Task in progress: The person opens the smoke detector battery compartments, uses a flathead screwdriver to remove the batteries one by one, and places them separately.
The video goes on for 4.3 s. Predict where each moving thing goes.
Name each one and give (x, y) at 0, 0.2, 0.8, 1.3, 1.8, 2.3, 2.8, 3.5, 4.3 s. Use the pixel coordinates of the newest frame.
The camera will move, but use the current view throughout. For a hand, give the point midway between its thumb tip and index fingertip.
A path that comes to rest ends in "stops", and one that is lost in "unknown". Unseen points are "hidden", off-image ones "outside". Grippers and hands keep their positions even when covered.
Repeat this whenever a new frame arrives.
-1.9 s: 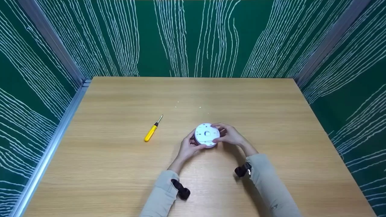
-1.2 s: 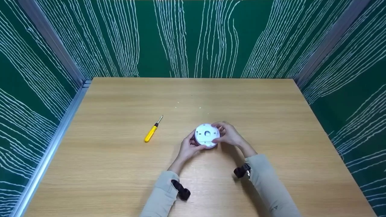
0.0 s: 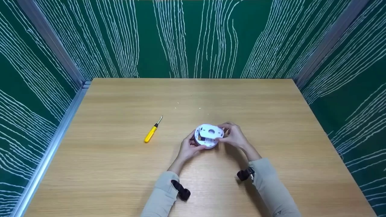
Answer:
white oval mounting plate: (211, 131) (216, 132) (230, 131) (236, 132) stops
right hand: (225, 132) (229, 132) (243, 133) (249, 132) (251, 133) (250, 135) (251, 134) (246, 133) (235, 135)

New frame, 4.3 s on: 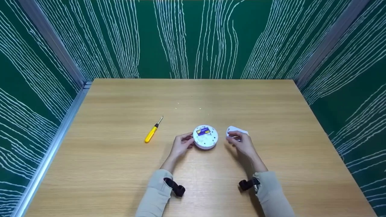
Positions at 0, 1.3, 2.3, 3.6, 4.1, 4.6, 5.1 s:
left hand: (201, 135) (201, 131) (196, 131) (166, 132) (160, 133) stops
right hand: (235, 135) (223, 135) stops

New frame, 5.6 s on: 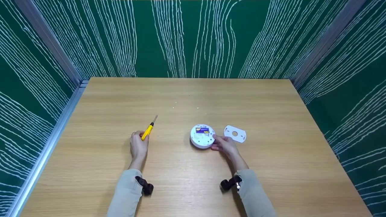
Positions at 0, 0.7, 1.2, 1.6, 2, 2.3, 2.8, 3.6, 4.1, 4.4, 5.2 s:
yellow-handled screwdriver: (149, 128) (147, 126) (148, 124) (151, 124) (160, 124) (166, 123) (175, 123) (187, 121) (190, 120) (191, 121) (194, 119)
left hand: (154, 133) (151, 128) (152, 124) (156, 122) (163, 120) (168, 118) (179, 116) (193, 113) (197, 112) (199, 112) (204, 109)

